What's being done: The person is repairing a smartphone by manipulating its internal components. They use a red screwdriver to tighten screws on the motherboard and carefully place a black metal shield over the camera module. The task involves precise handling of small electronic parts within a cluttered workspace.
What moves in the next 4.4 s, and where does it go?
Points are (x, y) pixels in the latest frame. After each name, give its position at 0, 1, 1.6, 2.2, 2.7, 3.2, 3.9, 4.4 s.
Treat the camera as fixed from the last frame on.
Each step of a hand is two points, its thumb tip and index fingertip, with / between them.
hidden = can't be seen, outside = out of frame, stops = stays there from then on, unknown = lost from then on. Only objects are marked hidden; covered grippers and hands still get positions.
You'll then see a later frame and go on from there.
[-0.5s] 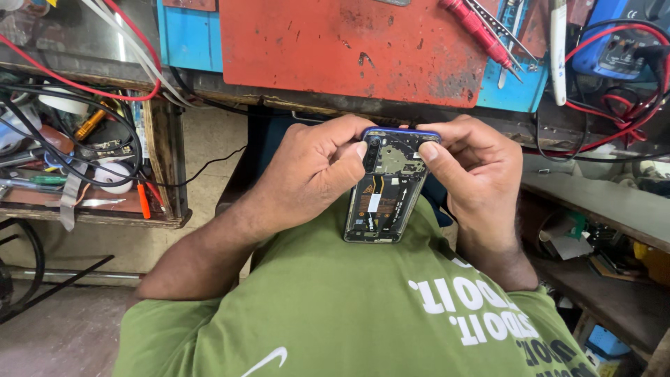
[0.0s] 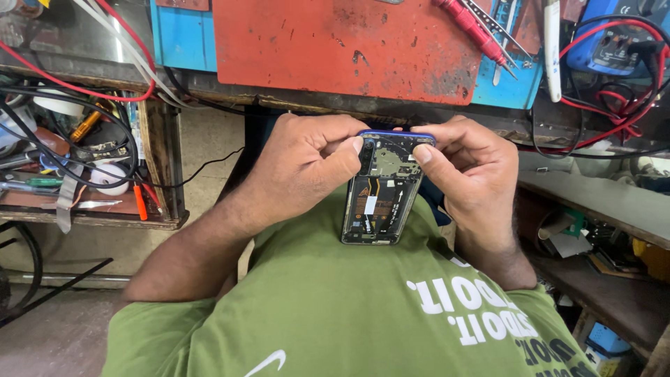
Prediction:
left hand: (364, 144)/(373, 145) (387, 167)/(388, 148) (399, 167)/(383, 147) (397, 167)/(381, 147) (393, 166)/(379, 143) (393, 168)/(378, 145) (409, 149)/(393, 140) (409, 152)/(400, 145)
right hand: (421, 150)/(421, 135) (417, 142)/(417, 122) (415, 139)/(425, 122) (432, 127)/(448, 122) (445, 134)/(456, 112) (425, 158)/(425, 137) (409, 167)/(415, 159) (410, 167)/(416, 162)

